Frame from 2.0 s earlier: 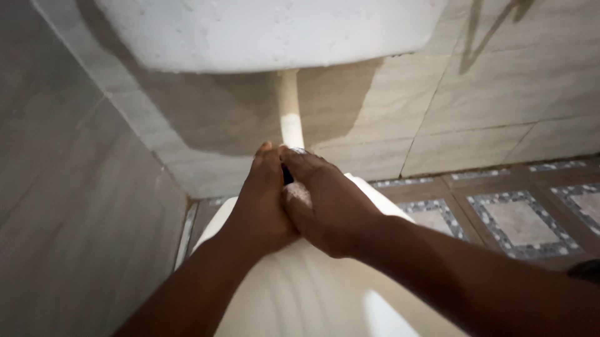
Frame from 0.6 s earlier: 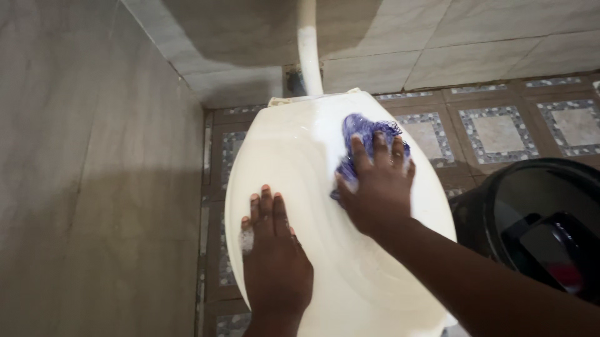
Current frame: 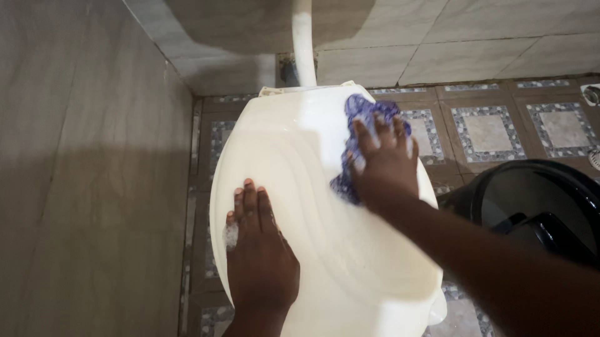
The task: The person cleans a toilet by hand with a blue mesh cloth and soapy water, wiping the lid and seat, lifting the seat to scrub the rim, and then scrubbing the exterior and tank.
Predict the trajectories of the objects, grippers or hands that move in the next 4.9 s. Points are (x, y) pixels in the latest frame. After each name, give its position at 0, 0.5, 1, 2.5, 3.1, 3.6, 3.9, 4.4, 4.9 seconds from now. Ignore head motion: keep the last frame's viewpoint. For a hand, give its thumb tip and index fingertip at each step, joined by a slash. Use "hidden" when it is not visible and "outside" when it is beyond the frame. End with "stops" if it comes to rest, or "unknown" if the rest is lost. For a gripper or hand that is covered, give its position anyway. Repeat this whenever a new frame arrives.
blue mesh cloth: (367, 140) (298, 135) (333, 126) (405, 252) (423, 229) (390, 247) (406, 170) (397, 155) (252, 134)
left hand: (273, 228)/(257, 189) (271, 231)/(256, 189) (274, 227)/(259, 183) (292, 269)/(289, 226) (312, 263)/(286, 221) (313, 266)/(279, 225) stops
right hand: (348, 156)/(357, 116) (296, 150)/(285, 111) (306, 145)/(320, 108) (376, 285)/(385, 232) (410, 262)/(410, 208) (383, 284)/(375, 238) (377, 190)/(393, 152) (370, 177)/(378, 140) (250, 172)/(244, 146)

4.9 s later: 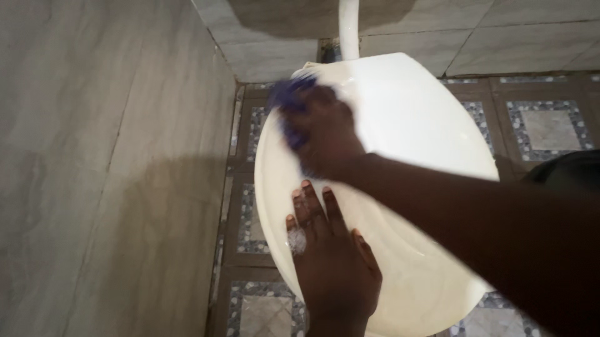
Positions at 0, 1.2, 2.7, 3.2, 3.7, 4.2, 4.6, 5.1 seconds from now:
blue mesh cloth: (295, 105) (393, 162) (382, 198) (381, 142) (350, 69) (340, 63) (376, 43) (384, 50)
left hand: (356, 233)/(321, 190) (348, 231)/(318, 190) (359, 232)/(339, 199) (409, 183)/(394, 139) (356, 77)/(333, 65) (342, 59)/(324, 81) (385, 46)/(367, 64) (387, 58)/(378, 46)
right hand: (292, 142)/(286, 117) (373, 198)/(378, 155) (375, 182)/(394, 200) (401, 162)/(408, 122) (384, 91)/(391, 55) (381, 80)/(387, 52) (383, 78)/(402, 35) (383, 84)/(394, 49)

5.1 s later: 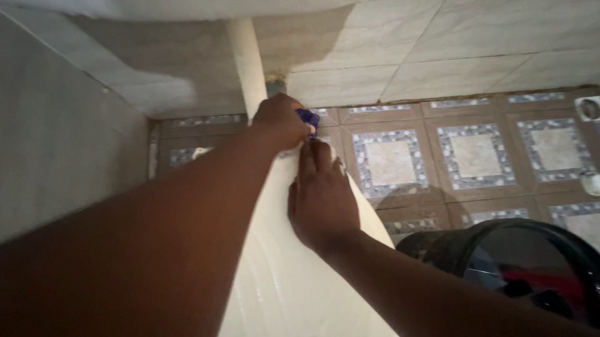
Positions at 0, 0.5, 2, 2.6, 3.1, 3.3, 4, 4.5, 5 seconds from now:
blue mesh cloth: (306, 119) (262, 136) (249, 129) (216, 147) (236, 130) (303, 115) (256, 134) (237, 158) (251, 151)
left hand: (309, 129)/(300, 112) (271, 137)/(256, 128) (269, 135)/(267, 118) (219, 129)/(198, 137) (259, 125)/(251, 121) (293, 117)/(290, 115) (269, 145)/(262, 132) (268, 182)/(251, 170) (256, 143)/(251, 163)
right hand: (297, 185)/(309, 141) (296, 180)/(303, 136) (301, 173)/(306, 142) (303, 176)/(303, 153) (300, 175)/(301, 148) (302, 173)/(306, 144) (301, 176)/(304, 144) (307, 173)/(306, 150) (315, 179)/(304, 161)

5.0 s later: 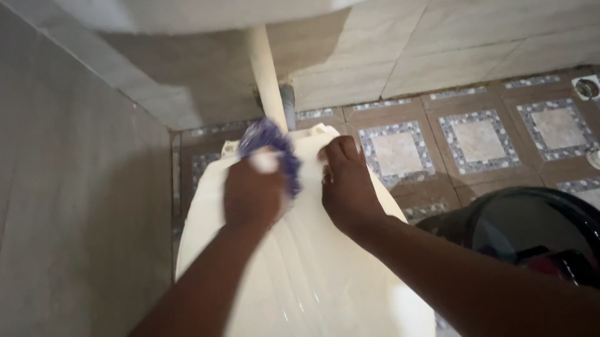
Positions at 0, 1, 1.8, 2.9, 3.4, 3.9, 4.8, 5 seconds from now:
blue mesh cloth: (270, 154) (249, 124) (293, 105) (303, 178) (326, 272) outside outside outside
left hand: (274, 146)/(270, 166) (253, 139)/(254, 152) (277, 160)/(270, 159) (268, 211)/(265, 180) (288, 318)/(281, 271) outside outside outside
right hand: (333, 175)/(321, 159) (266, 125)/(262, 131) (292, 94)/(309, 94) (285, 202)/(310, 161) (322, 312)/(318, 253) outside outside outside

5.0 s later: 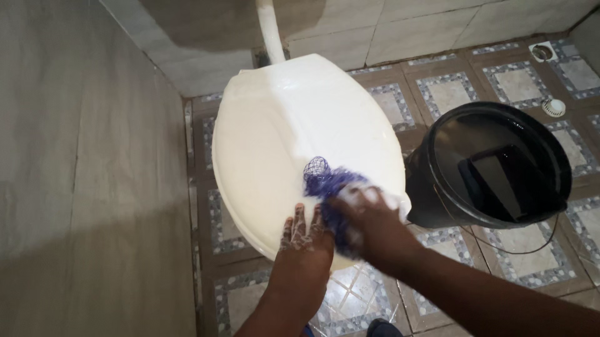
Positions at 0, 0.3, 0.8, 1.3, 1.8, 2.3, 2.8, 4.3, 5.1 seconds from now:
blue mesh cloth: (336, 197) (349, 185) (358, 166) (363, 157) (372, 8) outside outside outside outside
cream plastic toilet lid: (307, 159) (307, 159) (307, 159) (306, 163) (262, 96) (237, 28) outside outside outside
left hand: (314, 252)/(323, 226) (339, 254)/(343, 253) (366, 239)/(353, 195) (405, 217)/(365, 181) (316, 56)/(317, 45) outside outside outside outside
right hand: (340, 253)/(331, 204) (351, 237)/(343, 191) (352, 190)/(367, 145) (353, 172)/(409, 137) (381, 6)/outside outside outside outside outside

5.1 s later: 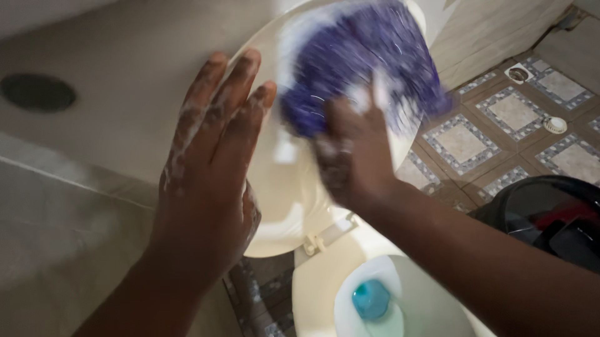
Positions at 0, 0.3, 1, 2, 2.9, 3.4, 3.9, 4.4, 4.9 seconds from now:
blue mesh cloth: (366, 70) (399, 68) (276, 200) (342, 209) (349, 226) (351, 219) (329, 213) (321, 217) (316, 144)
cream plastic toilet lid: (295, 131) (295, 131) (298, 114) (264, 105) (232, 121) stops
left hand: (226, 159)/(270, 93) (226, 161)/(259, 93) (260, 158)/(260, 79) (242, 151)/(262, 61) (327, 234)/(317, 223) (339, 220)/(327, 213) (315, 222)/(305, 208) (327, 226)/(306, 219) (315, 261)/(296, 226)
right hand: (318, 139)/(303, 120) (348, 140)/(355, 117) (218, 265)/(220, 255) (367, 179)/(371, 185) (355, 205)/(347, 215) (344, 199)/(349, 187) (329, 214)/(329, 192) (328, 212)/(319, 193) (281, 208)/(298, 152)

